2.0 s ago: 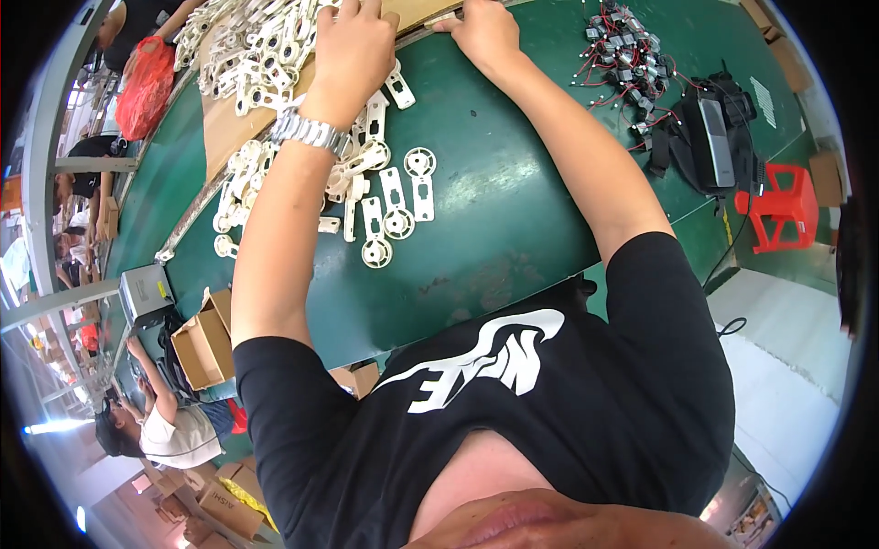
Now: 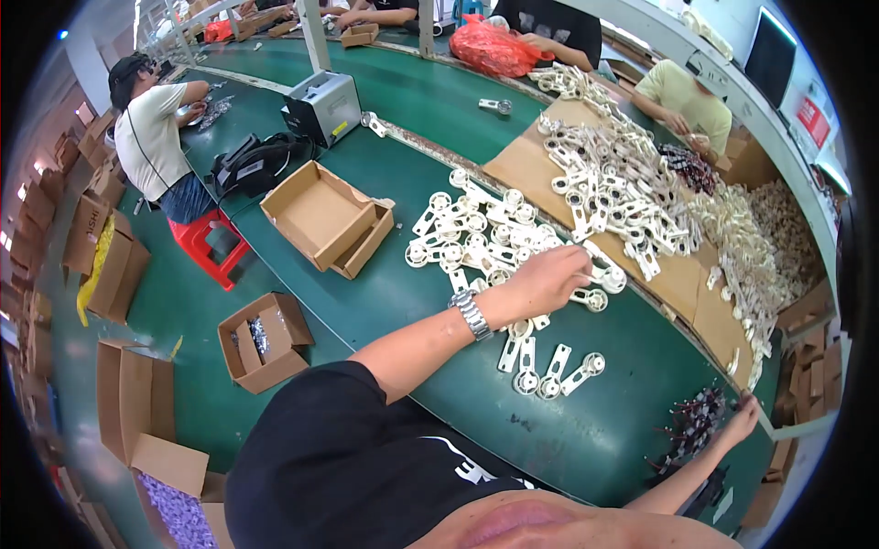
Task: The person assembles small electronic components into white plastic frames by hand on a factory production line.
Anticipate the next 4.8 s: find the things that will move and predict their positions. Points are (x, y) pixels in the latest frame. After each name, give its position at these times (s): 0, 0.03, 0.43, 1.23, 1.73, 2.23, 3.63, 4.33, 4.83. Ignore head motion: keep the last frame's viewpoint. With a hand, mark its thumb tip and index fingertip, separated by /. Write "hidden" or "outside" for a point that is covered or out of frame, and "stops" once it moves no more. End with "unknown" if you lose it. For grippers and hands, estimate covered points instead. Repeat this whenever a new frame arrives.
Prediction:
white plastic frame with round head: (602, 268) (595, 266) (590, 277) (579, 274) (580, 290) (579, 295) (579, 295) (580, 293) (592, 295)
small black round component: hidden hidden hidden (632, 322) hidden hidden (598, 308) (600, 304) (607, 304)
right hand: (749, 391)/(743, 391) (754, 390)/(749, 388) (728, 310)/(728, 297) (618, 308)/(620, 305) (610, 317)/(615, 317) (596, 322)/(600, 321) (594, 319)/(605, 305) (600, 314)/(607, 299) (602, 310)/(614, 286)

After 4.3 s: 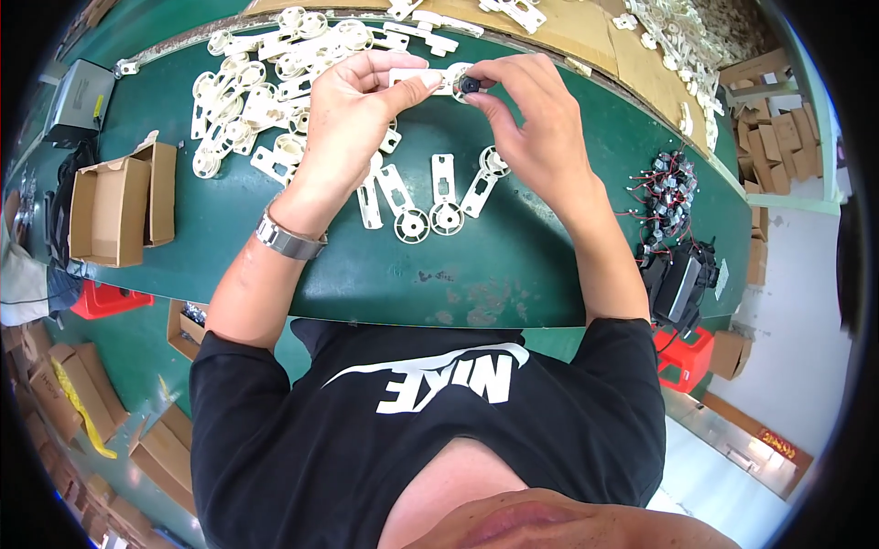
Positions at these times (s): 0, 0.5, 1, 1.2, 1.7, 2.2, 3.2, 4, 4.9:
white plastic frame with round head: (433, 81) (450, 76) (456, 88) (454, 84) (456, 84) (458, 88) (510, 20) hidden hidden
small black round component: (470, 85) (480, 80) (483, 89) (482, 87) (485, 87) (485, 90) (526, 40) hidden hidden
white plastic frame with round head: (485, 178) (485, 178) (485, 178) (485, 178) (485, 178) (485, 178) (493, 169) (486, 118) (483, 119)
left hand: (430, 82)/(422, 65) (438, 80)/(430, 63) (446, 88)/(439, 73) (440, 79)/(432, 65) (446, 84)/(437, 68) (452, 89)/(444, 71) (479, 207)/(462, 177) (471, 137)/(455, 134) (464, 129)/(462, 122)
right hand: (479, 98)/(477, 74) (476, 91)/(483, 53) (469, 97)/(457, 79) (474, 97)/(459, 80) (477, 97)/(463, 76) (478, 97)/(458, 82) (543, 33)/(520, 45) (663, 116)/(657, 101) (656, 206)/(659, 201)

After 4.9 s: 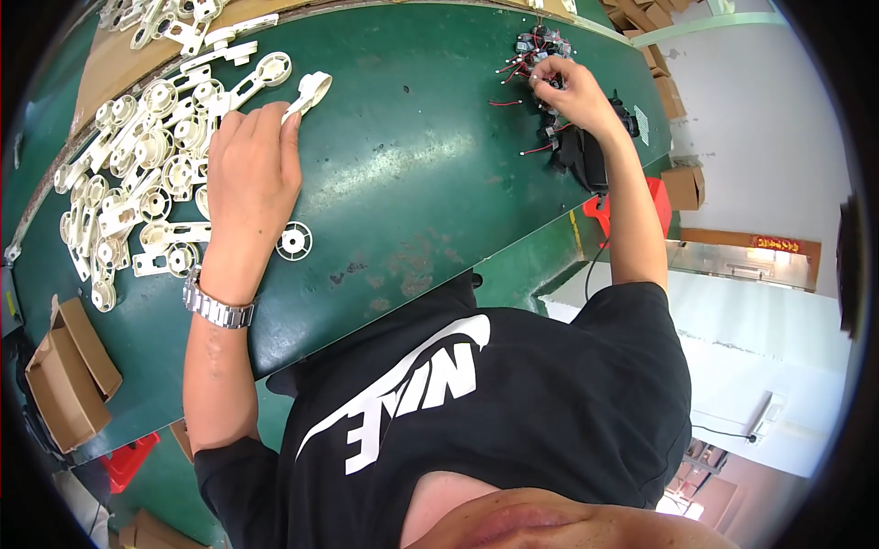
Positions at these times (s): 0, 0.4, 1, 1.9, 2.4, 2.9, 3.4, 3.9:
white plastic frame with round head: (306, 99) (307, 98) (306, 102) (273, 115) (313, 90) (310, 106) (338, 101) (323, 108)
small electronic component with red wires: (555, 81) (518, 105) (556, 31) hidden hidden hidden hidden hidden
left hand: (293, 120)/(288, 114) (291, 121)/(287, 115) (291, 129)/(287, 123) (286, 130)/(282, 126) (296, 124)/(303, 99) (305, 139)/(311, 114) (329, 136)/(330, 114) (316, 140)/(316, 115)
right hand: (536, 87)/(538, 81) (523, 109)/(517, 102) (550, 33)/(550, 23) unknown

